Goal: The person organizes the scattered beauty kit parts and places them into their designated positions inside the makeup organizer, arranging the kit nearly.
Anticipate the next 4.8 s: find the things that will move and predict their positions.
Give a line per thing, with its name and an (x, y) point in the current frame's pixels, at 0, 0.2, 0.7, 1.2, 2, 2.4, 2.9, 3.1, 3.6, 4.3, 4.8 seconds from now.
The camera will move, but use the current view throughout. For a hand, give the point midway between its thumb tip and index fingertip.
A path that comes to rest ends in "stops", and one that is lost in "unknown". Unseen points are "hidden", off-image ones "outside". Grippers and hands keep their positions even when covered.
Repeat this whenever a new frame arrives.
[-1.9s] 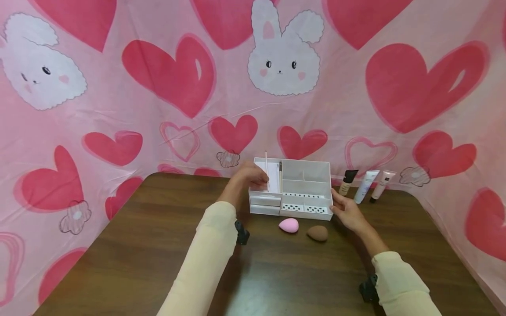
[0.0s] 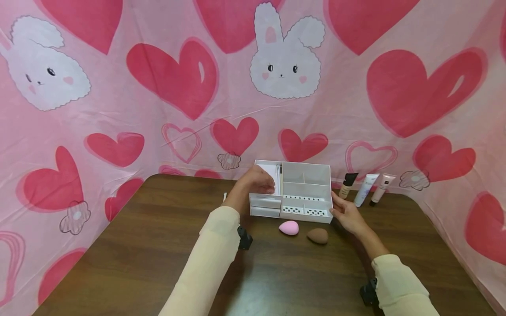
thin white makeup brush: (225, 197) (225, 197) (225, 197) (225, 197) (225, 197) (225, 197) (224, 218) (224, 218) (224, 217) (226, 213) (232, 205)
left hand: (274, 187) (271, 185) (260, 180) (243, 183) (221, 207) (219, 216) (219, 224) (219, 223) (220, 222) (221, 221) (226, 213)

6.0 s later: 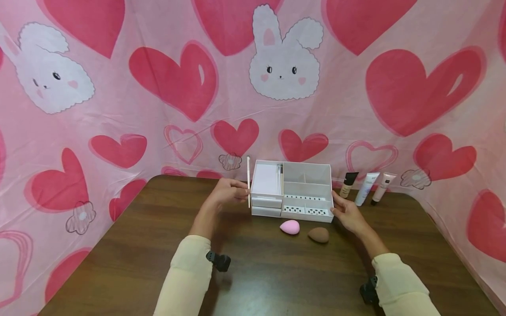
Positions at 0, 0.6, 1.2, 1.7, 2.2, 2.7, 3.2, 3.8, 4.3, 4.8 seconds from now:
thin white makeup brush: (249, 183) (258, 171) (265, 169) (271, 172) (273, 176) stops
left hand: (249, 191) (259, 181) (266, 180) (271, 185) (273, 188) (272, 189) (271, 188) (255, 175) (253, 180) (254, 182)

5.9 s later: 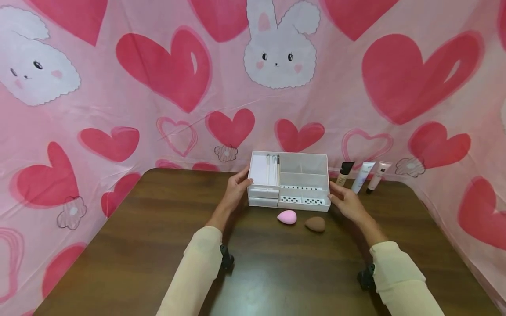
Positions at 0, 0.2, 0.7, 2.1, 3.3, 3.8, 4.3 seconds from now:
pink makeup sponge: (287, 217) (287, 217) (287, 217) (288, 215) (291, 207) (295, 197) (294, 192)
right hand: (331, 189) (332, 185) (305, 200) (288, 218) (294, 210) (297, 199) (297, 194)

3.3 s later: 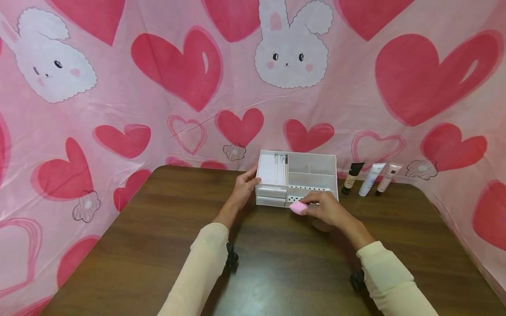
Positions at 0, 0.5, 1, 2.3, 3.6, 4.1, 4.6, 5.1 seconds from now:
pink makeup sponge: (299, 207) (303, 197) (302, 192) (298, 197) stops
right hand: (301, 210) (305, 199) (305, 194) (301, 198) (313, 198) (318, 208) (325, 218) (326, 227)

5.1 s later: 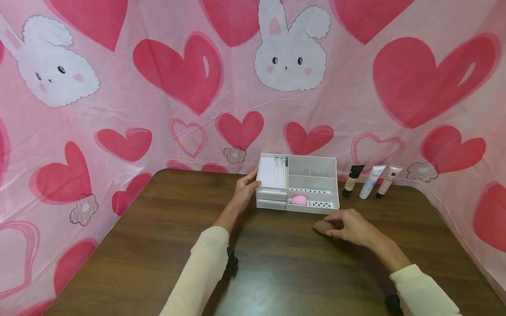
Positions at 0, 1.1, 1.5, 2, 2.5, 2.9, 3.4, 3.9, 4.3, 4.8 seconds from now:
brown makeup sponge: (323, 227) (324, 226) (324, 220) (325, 211) (325, 203) (326, 201) (321, 200) stops
right hand: (326, 229) (327, 228) (328, 223) (331, 214) (331, 204) (331, 202) (326, 201) stops

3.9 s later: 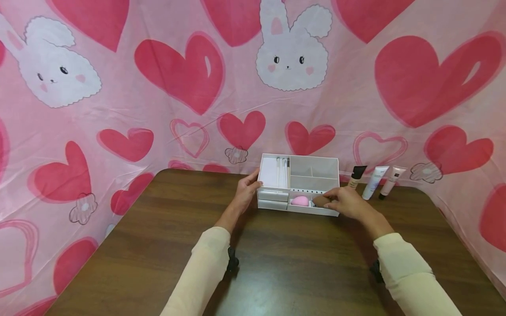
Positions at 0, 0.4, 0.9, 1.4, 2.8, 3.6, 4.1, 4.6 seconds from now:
right hand: (325, 203) (325, 203) (325, 204) (326, 203) (403, 160) (402, 166) (400, 171) (405, 169)

